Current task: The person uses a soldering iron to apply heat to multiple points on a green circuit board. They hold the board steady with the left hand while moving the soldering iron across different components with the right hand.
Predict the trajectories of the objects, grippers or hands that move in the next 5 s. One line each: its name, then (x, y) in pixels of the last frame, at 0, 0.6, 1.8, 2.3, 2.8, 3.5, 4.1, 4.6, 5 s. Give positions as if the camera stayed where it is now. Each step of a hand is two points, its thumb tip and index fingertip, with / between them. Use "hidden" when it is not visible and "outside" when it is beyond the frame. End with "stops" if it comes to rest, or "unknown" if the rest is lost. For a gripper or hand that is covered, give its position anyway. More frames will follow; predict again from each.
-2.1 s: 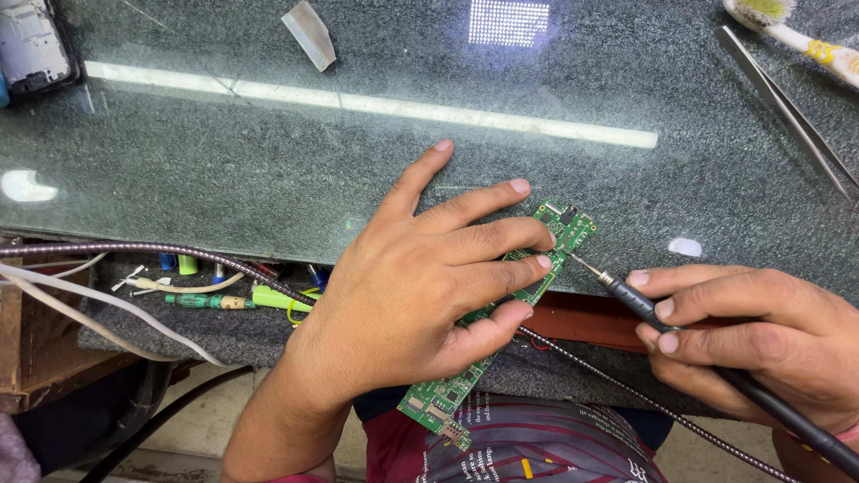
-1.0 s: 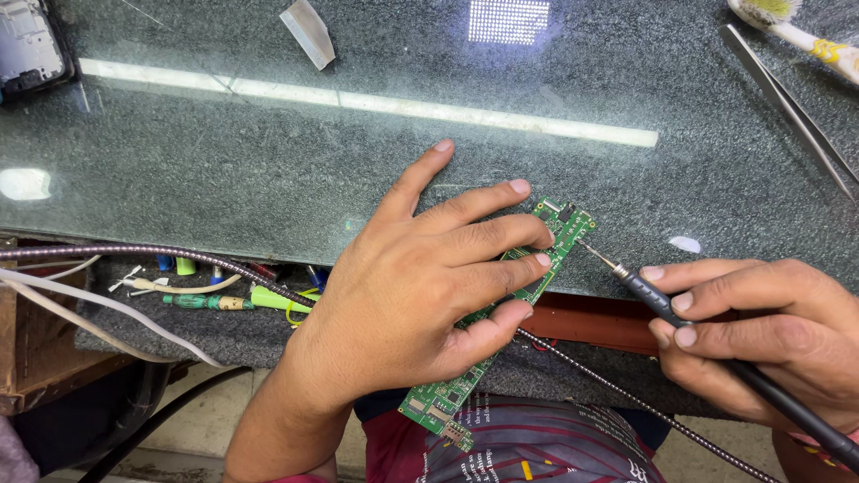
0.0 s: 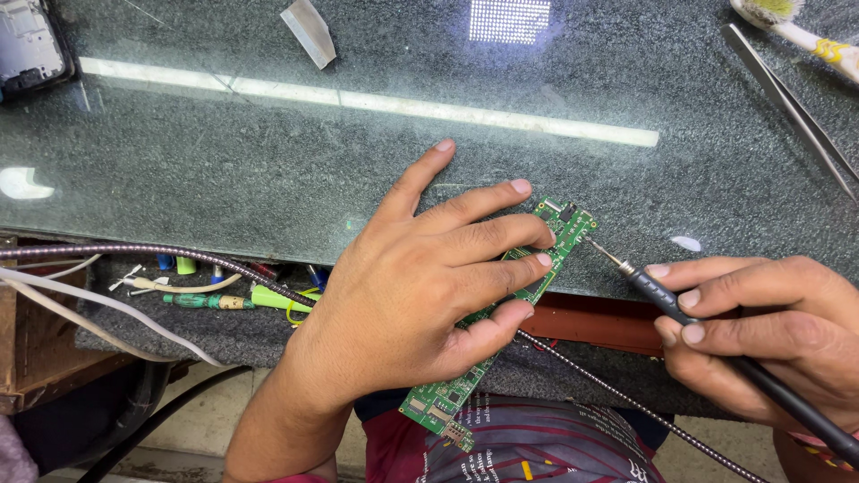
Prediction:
right hand: (662, 328)/(702, 323) (658, 327)/(685, 316) (660, 322)/(697, 315) (657, 325)/(690, 315) (657, 317)/(706, 310) (657, 317)/(699, 312) (652, 313)/(692, 312) (651, 316)/(689, 314) (657, 311)/(701, 307)

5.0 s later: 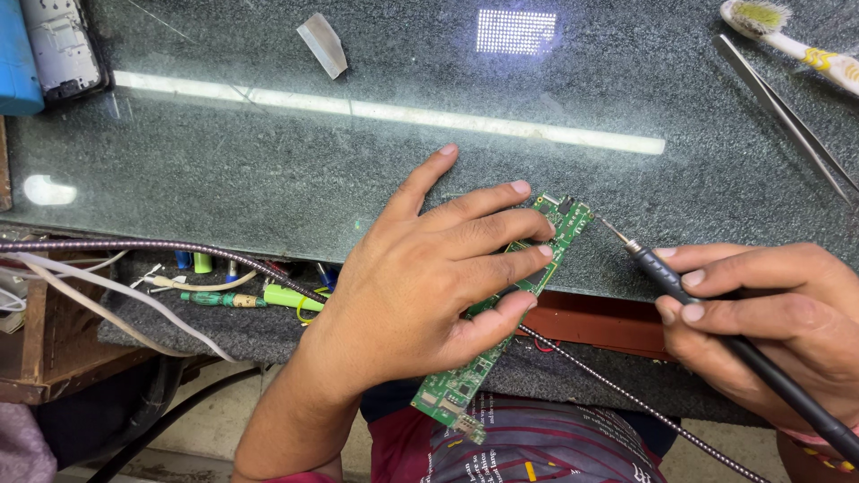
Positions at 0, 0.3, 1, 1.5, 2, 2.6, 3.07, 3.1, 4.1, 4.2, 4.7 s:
long green circuit board: (501, 314) (505, 269) (519, 246) (530, 215) (525, 206) (521, 194) stops
black soldering iron: (734, 341) (733, 349) (753, 342) (733, 315) (724, 304) (708, 298) stops
left hand: (527, 306)/(537, 267) (526, 263)/(531, 204) (455, 305)/(497, 256) (522, 366)/(505, 224) (533, 356)/(497, 221) (537, 350)/(498, 214) stops
right hand: (659, 308)/(702, 302) (656, 317)/(698, 310) (672, 323)/(700, 315) (654, 314)/(670, 303) (652, 313)/(669, 310) (647, 307)/(659, 301) (649, 299)/(668, 302) (649, 299)/(668, 302) (647, 311)/(658, 301) stops

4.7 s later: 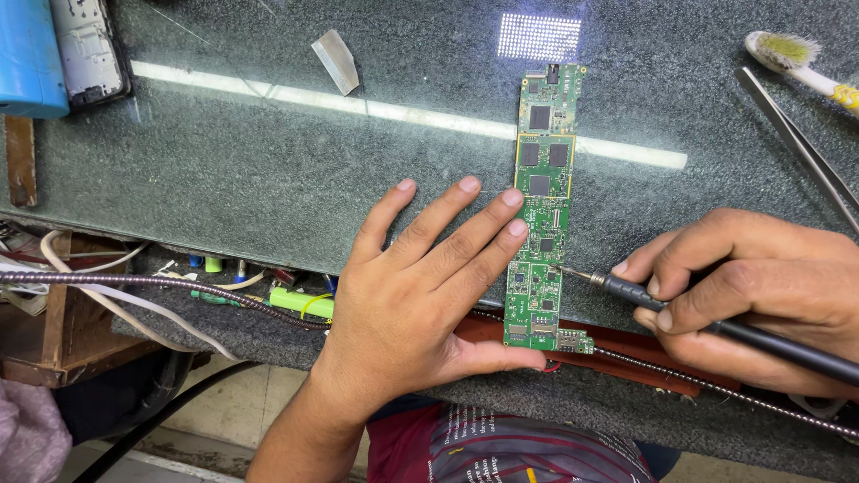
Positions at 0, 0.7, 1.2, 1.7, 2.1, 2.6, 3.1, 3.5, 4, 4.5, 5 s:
long green circuit board: (542, 208) (536, 201) (537, 201) (534, 202) (533, 202) (529, 198) (519, 174) (523, 169) (523, 170) (522, 170) (521, 179)
black soldering iron: (717, 325) (723, 335) (716, 346) (714, 349) (713, 350) (720, 351) (734, 349) (729, 353) (727, 356) (728, 359) (742, 355)
left hand: (546, 368)/(518, 229) (547, 353)/(514, 219) (546, 355)/(512, 220) (545, 358)/(512, 220) (545, 356)/(510, 219) (543, 347)/(505, 216) (527, 315)/(496, 203) stops
right hand: (663, 335)/(672, 326) (675, 341)/(692, 339) (661, 350)/(685, 348) (661, 353)/(687, 350) (663, 358)/(689, 352) (683, 363)/(688, 355) (663, 347)/(692, 346) (656, 352)/(689, 350) (660, 363)/(687, 358) (660, 366)/(689, 359) (666, 354)/(688, 349)

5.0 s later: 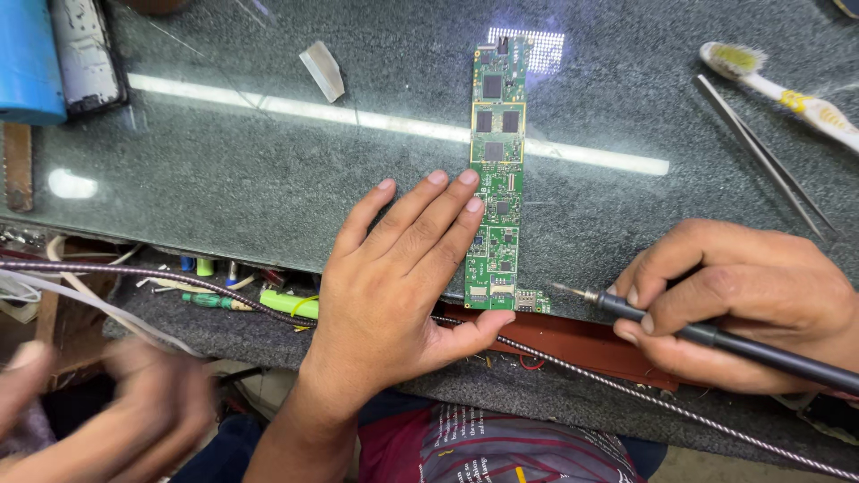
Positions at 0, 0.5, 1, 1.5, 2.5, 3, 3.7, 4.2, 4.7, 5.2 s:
long green circuit board: (495, 174) (517, 206) (525, 223) (525, 223) (509, 181) stops
black soldering iron: (707, 335) (747, 363) (743, 414) (707, 435) (716, 412) (707, 408) (707, 413) (707, 410) (703, 408) (701, 406)
left hand: (506, 309)/(474, 204) (489, 327)/(492, 230) (565, 401)/(589, 361) (655, 479)/outside (513, 327)/(523, 206) stops
right hand: (639, 338)/(657, 332) (666, 343)/(683, 330) (672, 348)/(706, 359) (660, 385)/(685, 381) (649, 390)/(670, 385) (649, 392)/(662, 390) (646, 399)/(661, 396) (646, 395)/(664, 394) (647, 393)/(657, 388) (645, 396)/(654, 388)

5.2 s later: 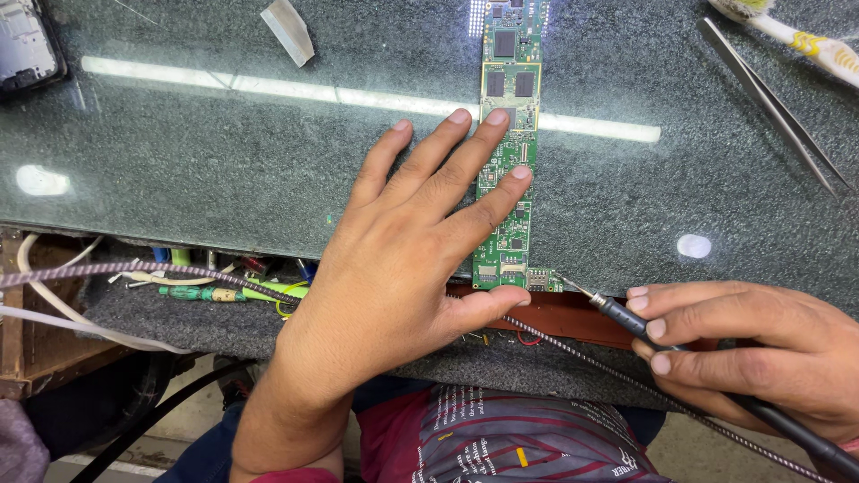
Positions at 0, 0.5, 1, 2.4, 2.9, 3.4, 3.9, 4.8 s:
long green circuit board: (507, 140) hidden hidden (508, 138) (509, 138) (509, 140) (519, 159) (539, 194)
black soldering iron: (711, 378) (712, 379) (713, 379) (717, 378) (722, 383) (720, 384) (721, 385) (767, 365)
right hand: (651, 369)/(662, 361) (652, 371)/(663, 362) (652, 367)/(665, 363) (651, 364)/(666, 360) (654, 370)/(677, 364) (654, 369)/(676, 367) (653, 369)/(678, 367) (688, 345)/(717, 336)

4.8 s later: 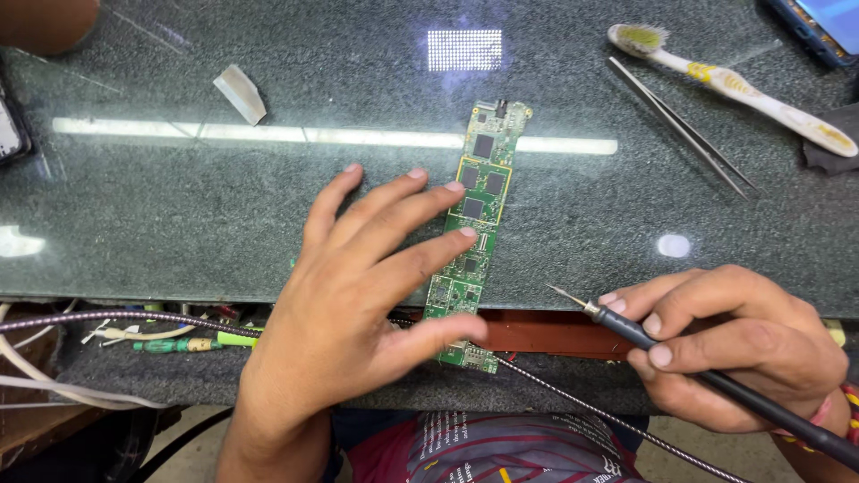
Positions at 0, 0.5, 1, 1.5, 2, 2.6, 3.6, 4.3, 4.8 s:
long green circuit board: (476, 233) (482, 238) (498, 288) (509, 288) (507, 284) (508, 280) stops
black soldering iron: (705, 374) (712, 373) (771, 331) (729, 317) (718, 321) (713, 328) (721, 317) (727, 316) (730, 324)
left hand: (485, 343)/(471, 240) (486, 294)/(481, 203) (505, 306)/(518, 216) (510, 310)/(530, 224) (510, 308)/(527, 227) stops
right hand: (636, 361)/(657, 351) (632, 345)/(659, 337) (685, 296)/(731, 289) (658, 304)/(676, 282) (654, 308)/(666, 290) (656, 320)/(664, 302) (656, 308)/(678, 295) (660, 309)/(680, 294) (662, 314)/(674, 299)

